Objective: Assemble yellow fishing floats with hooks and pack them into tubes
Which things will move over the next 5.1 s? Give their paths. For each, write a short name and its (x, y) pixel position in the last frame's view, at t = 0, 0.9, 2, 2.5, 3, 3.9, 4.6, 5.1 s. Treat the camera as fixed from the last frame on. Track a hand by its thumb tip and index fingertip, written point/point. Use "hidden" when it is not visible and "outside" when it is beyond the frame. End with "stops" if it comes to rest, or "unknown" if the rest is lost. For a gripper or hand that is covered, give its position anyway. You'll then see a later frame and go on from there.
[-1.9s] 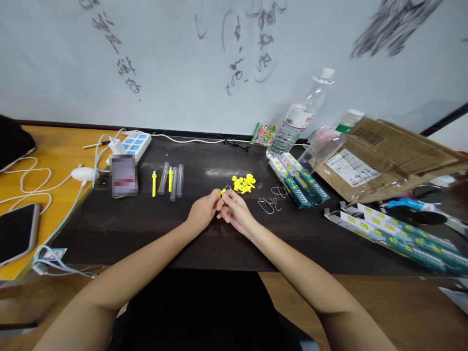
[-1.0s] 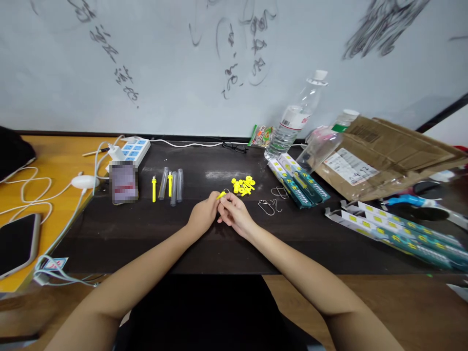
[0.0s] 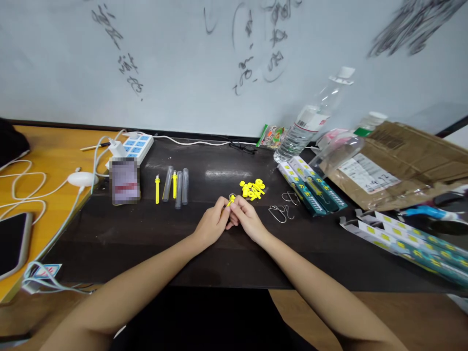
yellow float stick: (230, 200) (229, 200) (229, 200) (224, 198) (220, 194) (226, 197) (227, 198) (229, 208)
thin wire hook loop: (233, 197) (237, 196) (236, 195) (236, 195) (240, 196) (276, 211) stops
thin wire hook loop: (288, 213) (288, 213) (288, 213) (288, 213) (288, 213) hidden (292, 208) (251, 205)
left hand: (230, 207)/(232, 211) (227, 205)/(228, 210) (228, 205)/(229, 209) (223, 202)/(224, 206) (221, 196)/(221, 201) (228, 202)/(228, 205) (229, 202)/(229, 206) (237, 211)/(235, 214)
right hand: (232, 204)/(235, 212) (234, 204)/(233, 213) (234, 204)/(235, 212) (232, 204)/(232, 208) (233, 201)/(232, 203) (277, 205)/(281, 212) (301, 214)/(299, 218) (253, 200)/(258, 201)

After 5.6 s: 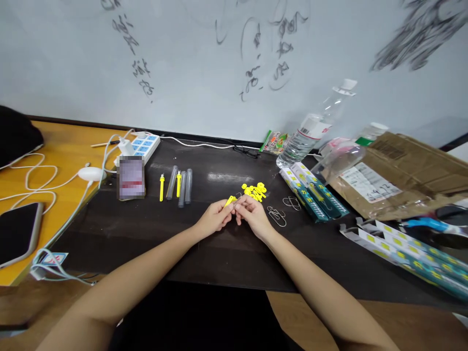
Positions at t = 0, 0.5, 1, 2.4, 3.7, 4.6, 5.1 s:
left hand: (236, 205)/(232, 213) (228, 204)/(230, 210) (229, 205)/(230, 211) (231, 209)/(232, 212) (230, 206)/(227, 211) stops

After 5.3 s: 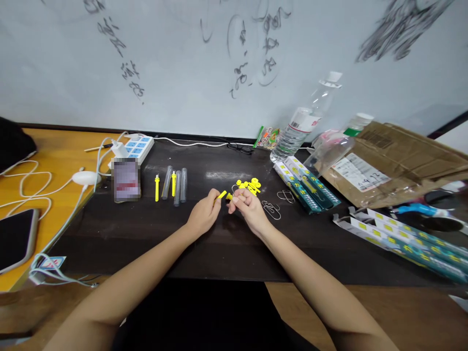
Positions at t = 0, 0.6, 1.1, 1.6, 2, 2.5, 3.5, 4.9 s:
yellow float stick: (222, 195) (227, 197) (226, 197) (228, 197) (228, 198) (227, 197) (227, 205) (230, 207)
thin wire hook loop: (235, 189) (232, 191) (232, 191) (235, 194) hidden hidden (229, 210) hidden
left hand: (219, 199)/(221, 201) (225, 203)/(227, 208) (223, 204)/(226, 206) (223, 207)/(226, 209) (223, 207)/(226, 207) (225, 202)/(227, 206) (228, 205)/(228, 209) (228, 209)/(226, 214)
right hand: (233, 197)/(236, 198) (230, 200)/(234, 200) (229, 200)/(232, 201) (229, 200)/(233, 204) (228, 203)/(235, 204) (228, 199)/(231, 206) (233, 202)/(237, 205) (232, 200)/(236, 207)

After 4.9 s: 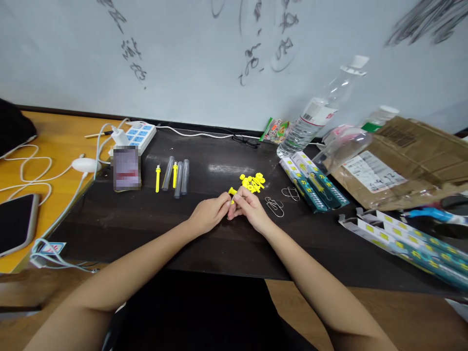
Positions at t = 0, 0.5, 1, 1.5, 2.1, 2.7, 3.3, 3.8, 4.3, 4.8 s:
yellow float stick: (232, 202) (215, 197) (229, 195) stops
thin wire hook loop: hidden (239, 196) hidden hidden (232, 190) stops
left hand: (230, 204)/(227, 209) (221, 184)/(221, 186) (227, 198)/(229, 199) (230, 199)/(228, 206) (229, 199)/(225, 206) (225, 197)/(227, 197) (227, 199)/(227, 199) (226, 197)/(227, 196) (225, 197)/(225, 197) (225, 199)/(223, 201)
right hand: (234, 195)/(239, 202) (244, 187)/(246, 197) (238, 192)/(240, 201) (235, 198)/(233, 196) (231, 198)/(233, 199) stops

